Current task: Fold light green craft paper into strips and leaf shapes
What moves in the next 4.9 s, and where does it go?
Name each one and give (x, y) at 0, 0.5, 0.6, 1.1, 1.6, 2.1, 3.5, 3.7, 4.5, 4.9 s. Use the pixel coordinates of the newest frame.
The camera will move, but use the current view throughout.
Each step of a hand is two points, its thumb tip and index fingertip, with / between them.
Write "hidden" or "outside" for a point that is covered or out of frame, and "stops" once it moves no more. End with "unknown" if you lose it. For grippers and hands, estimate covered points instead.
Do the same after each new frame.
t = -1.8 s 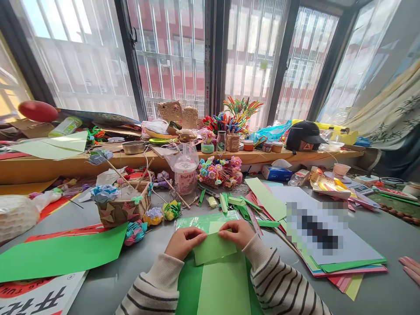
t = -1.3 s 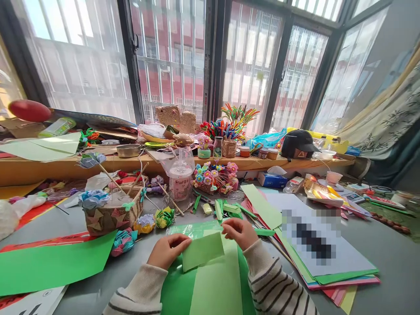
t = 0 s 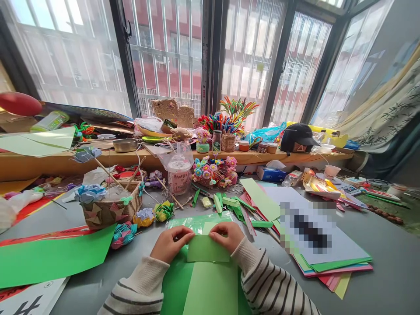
small light green paper square: (208, 249) (202, 249) (200, 247) (201, 243) (204, 238) (204, 235) (205, 231) (202, 232) (206, 235) (212, 241)
left hand: (196, 233)/(196, 238) (198, 234)/(198, 239) (196, 233)/(196, 238) (194, 232)/(193, 235) (190, 229)/(191, 231) (194, 231)/(193, 221) (204, 233)/(201, 215) (199, 229)/(200, 221) (203, 231)/(207, 230) (207, 239)/(208, 238)
right hand: (211, 234)/(208, 236) (213, 233)/(209, 235) (215, 230)/(212, 233) (219, 225)/(217, 229) (222, 222)/(220, 226) (217, 224)/(222, 229) (210, 227)/(206, 233) unknown

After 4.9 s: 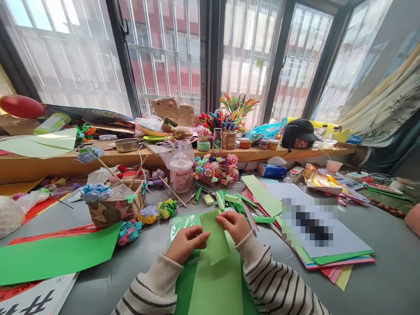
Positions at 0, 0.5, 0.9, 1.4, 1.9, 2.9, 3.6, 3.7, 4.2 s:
small light green paper square: (215, 236) (215, 249) (214, 251) (209, 243) (205, 234) (208, 235) (206, 239) (205, 237) (208, 230)
left hand: (210, 234)/(211, 234) (207, 229)/(206, 229) (207, 229)/(207, 232) (203, 226)/(201, 229) (196, 222)/(195, 223) (213, 243)/(212, 215) (212, 250)/(213, 220) (211, 247)/(210, 218) (213, 242)/(208, 213)
right hand: (218, 217)/(217, 220) (212, 227)/(208, 231) (211, 231)/(207, 234) (214, 230)/(211, 233) (220, 224)/(219, 228) (219, 224)/(218, 228) (218, 224)/(218, 228) (220, 221)/(219, 225) (214, 227)/(218, 233)

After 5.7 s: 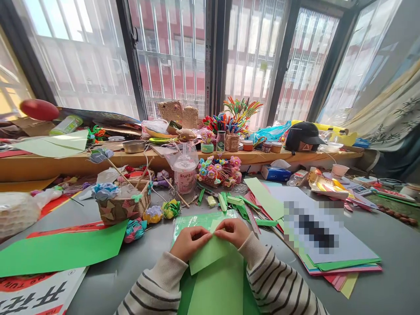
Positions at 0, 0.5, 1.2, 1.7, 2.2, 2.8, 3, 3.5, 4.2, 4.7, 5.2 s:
small light green paper square: (209, 251) (215, 238) (212, 249) (210, 245) (215, 238) (207, 238) (212, 245) (215, 237) (212, 236) (215, 233) (215, 234)
left hand: (213, 235)/(213, 241) (200, 229)/(199, 235) (211, 235)/(212, 242) (206, 233)/(207, 239) (194, 223)/(195, 227) (202, 230)/(202, 234) (208, 232)/(208, 237) (198, 224)/(199, 224) (201, 227)/(201, 232) (200, 224)/(201, 228) (199, 224)/(201, 228)
right hand: (216, 233)/(215, 235) (224, 224)/(224, 226) (216, 234)/(214, 236) (219, 227)/(218, 226) (219, 228)/(218, 230) (228, 216)/(226, 220) (218, 228)/(216, 229) (220, 227)/(218, 229) (228, 215)/(226, 218) (223, 224)/(222, 226) (223, 222)/(223, 225)

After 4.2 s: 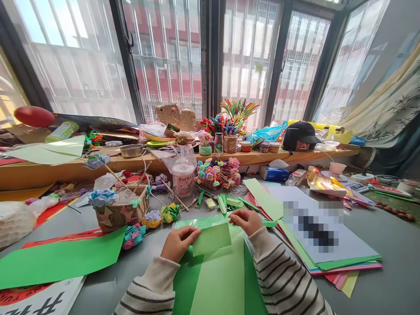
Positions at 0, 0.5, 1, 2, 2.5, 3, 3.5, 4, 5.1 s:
small light green paper square: (212, 239) (215, 236) (215, 237) (211, 224) (209, 226) (207, 233) (215, 230) (217, 242) (214, 258)
left hand: (201, 231)/(201, 236) (200, 228)/(202, 231) (199, 227)/(201, 231) (210, 232)/(210, 239) (208, 231)/(205, 241) (209, 232)/(204, 242) (206, 233)/(202, 243) (203, 236)/(206, 236) (209, 233)/(207, 238)
right hand: (228, 218)/(226, 220) (223, 227)/(222, 229) (223, 225)/(223, 228) (222, 219)/(223, 223) (216, 231)/(211, 221) (209, 247)/(204, 229) (222, 226)/(216, 222) (222, 226)/(219, 222) (215, 227)/(214, 231)

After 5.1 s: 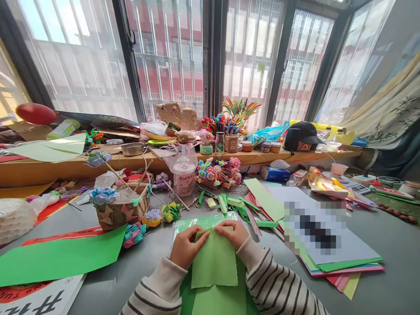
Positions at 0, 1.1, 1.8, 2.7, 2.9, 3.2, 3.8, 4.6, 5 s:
small light green paper square: (214, 258) (217, 241) (215, 239) (215, 251) (216, 253) (216, 255) (214, 258) (216, 254) (216, 253)
left hand: (210, 232)/(208, 238) (213, 231)/(214, 225) (212, 233)/(214, 229) (211, 230)/(210, 229) (212, 230)/(211, 231) (211, 231)/(211, 232) (212, 231)/(211, 234) (209, 230)/(208, 226) (211, 230)/(203, 219)

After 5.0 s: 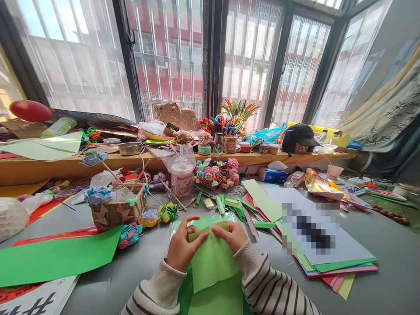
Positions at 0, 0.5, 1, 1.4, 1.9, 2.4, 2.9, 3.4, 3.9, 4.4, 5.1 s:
small light green paper square: (213, 255) (211, 247) (211, 248) (211, 247) (210, 243) (210, 241) (210, 242) (211, 241) (210, 242) (209, 242) (209, 239)
left hand: (208, 231)/(200, 220) (206, 231)/(195, 216) stops

